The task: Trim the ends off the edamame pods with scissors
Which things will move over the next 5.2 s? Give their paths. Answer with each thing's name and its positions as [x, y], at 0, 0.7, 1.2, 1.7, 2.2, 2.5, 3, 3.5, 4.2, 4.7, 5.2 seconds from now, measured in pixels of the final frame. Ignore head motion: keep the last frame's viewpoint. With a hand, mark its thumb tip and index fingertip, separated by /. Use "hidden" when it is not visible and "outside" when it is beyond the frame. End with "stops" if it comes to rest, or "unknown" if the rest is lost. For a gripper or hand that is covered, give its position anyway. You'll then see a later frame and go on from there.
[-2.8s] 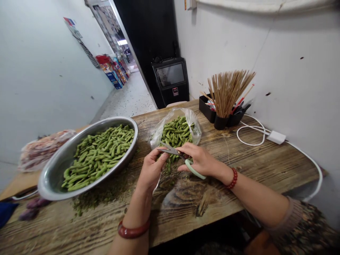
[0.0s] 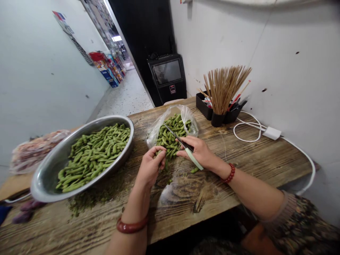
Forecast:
scissors with pale green handles: [184, 147] [184, 146] [183, 148] [185, 145] [184, 146] [182, 153] [184, 149] [181, 155] stops
left hand: [167, 152]/[165, 151] [169, 156]/[169, 155] [175, 155]/[173, 156] [175, 155]/[175, 155] [170, 152]/[170, 151] [175, 154]/[175, 158] [172, 155]/[168, 152] [168, 152]/[166, 150] [168, 153]/[165, 152] [161, 149]/[157, 149] [163, 150]/[160, 150]
right hand: [176, 155]/[175, 141] [176, 155]/[175, 142] [176, 156]/[174, 146] [181, 153]/[175, 146] [181, 154]/[174, 146] [182, 158]/[172, 151] [178, 156]/[173, 145] [176, 171]/[171, 150] [176, 165]/[173, 152] [175, 169]/[172, 150] [175, 170]/[171, 152]

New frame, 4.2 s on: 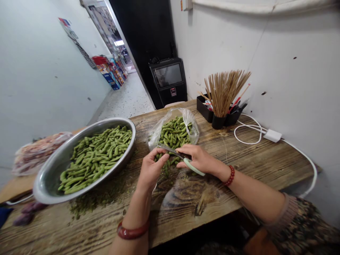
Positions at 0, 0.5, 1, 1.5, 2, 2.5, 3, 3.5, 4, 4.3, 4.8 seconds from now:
left hand: [169, 155]/[166, 154] [162, 151]/[159, 151] [165, 152]/[161, 152] [158, 151]/[156, 151] [170, 161]/[168, 162] [167, 162]/[166, 163] [169, 158]/[166, 158] [166, 153]/[164, 153] [168, 155]/[165, 155] [165, 154]/[162, 153] [162, 152]/[163, 149]
right hand: [178, 167]/[174, 154] [177, 171]/[174, 152] [176, 172]/[172, 154] [177, 161]/[176, 148] [177, 161]/[176, 148] [177, 161]/[177, 149] [177, 161]/[176, 148] [177, 164]/[175, 152] [177, 169]/[173, 158] [177, 168]/[174, 157] [176, 171]/[173, 160]

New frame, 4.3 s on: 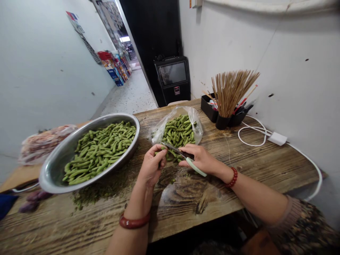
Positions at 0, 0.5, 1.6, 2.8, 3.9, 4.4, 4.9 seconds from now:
left hand: [169, 151]/[165, 150] [166, 149]/[167, 146] [172, 151]/[170, 151] [177, 155]/[178, 155] [165, 149]/[162, 149] [171, 150]/[167, 151] [170, 150]/[166, 152]
right hand: [180, 165]/[177, 155] [179, 168]/[176, 157] [181, 167]/[177, 151] [181, 173]/[176, 151] [179, 168]/[177, 147] [179, 171]/[176, 150] [178, 169]/[176, 154]

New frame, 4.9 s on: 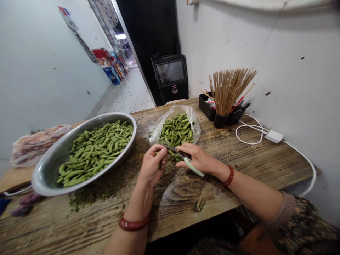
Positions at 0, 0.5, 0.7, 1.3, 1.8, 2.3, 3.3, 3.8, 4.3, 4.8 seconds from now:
handful of green edamame pods: [160, 159] [153, 158] [156, 155] [157, 155] [158, 159] [159, 155] [156, 154] [155, 161] [166, 161] [165, 161]
left hand: [168, 149]/[164, 152] [158, 146]/[156, 150] [165, 153]/[165, 154] [167, 153]/[167, 152] [164, 148]/[167, 145] [172, 152]/[172, 152] [167, 151]/[166, 150] [162, 148]/[158, 147] [171, 149]/[170, 150] [170, 148]/[171, 150]
right hand: [176, 168]/[174, 153] [177, 162]/[176, 149] [178, 161]/[176, 149] [178, 161]/[176, 149] [177, 163]/[176, 150] [178, 169]/[173, 150] [178, 161]/[177, 150] [178, 166]/[174, 147] stops

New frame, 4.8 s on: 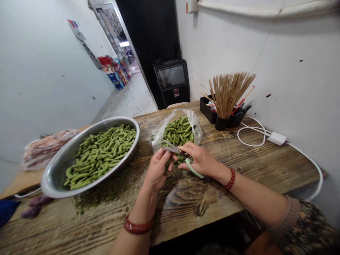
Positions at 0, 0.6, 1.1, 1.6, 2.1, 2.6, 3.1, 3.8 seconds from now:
scissors with pale green handles: [184, 155] [184, 155] [188, 150] [190, 146] [194, 144] [191, 143] [188, 149] [184, 156]
handful of green edamame pods: [168, 164] [168, 163] [160, 161] hidden hidden hidden hidden hidden
handful of green edamame pods: hidden hidden hidden hidden hidden [173, 154] [171, 151] [164, 155]
left hand: [173, 151]/[174, 153] [173, 152]/[174, 154] [163, 148]/[165, 146] unknown
right hand: [180, 167]/[176, 150] [181, 166]/[177, 152] [181, 158]/[180, 145] [183, 153]/[182, 142] [185, 147]/[184, 138] [183, 150]/[183, 140] [181, 157]/[180, 147] [180, 170]/[176, 154]

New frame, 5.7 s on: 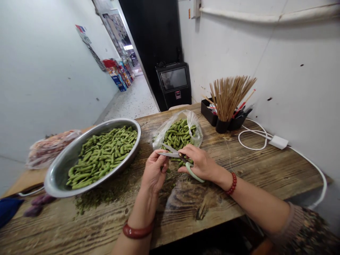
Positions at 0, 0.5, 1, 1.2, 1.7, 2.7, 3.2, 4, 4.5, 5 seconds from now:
scissors with pale green handles: [184, 158] [184, 158] [183, 158] [183, 160] [188, 152] [184, 159] stops
left hand: [168, 154]/[166, 153] [168, 153]/[166, 156] [164, 150]/[167, 155] [164, 150]/[167, 154] [160, 150]/[161, 151] [175, 157]/[174, 154] [175, 157]/[174, 156] [166, 153]/[163, 152] [168, 154]/[164, 153] [169, 154]/[166, 153]
right hand: [180, 171]/[177, 155] [180, 170]/[177, 155] [177, 169]/[177, 159] [176, 170]/[175, 160] [180, 162]/[181, 154] [180, 179]/[176, 157] [179, 174]/[178, 161] [179, 175]/[177, 155] [179, 176]/[177, 155] [179, 172]/[177, 157]

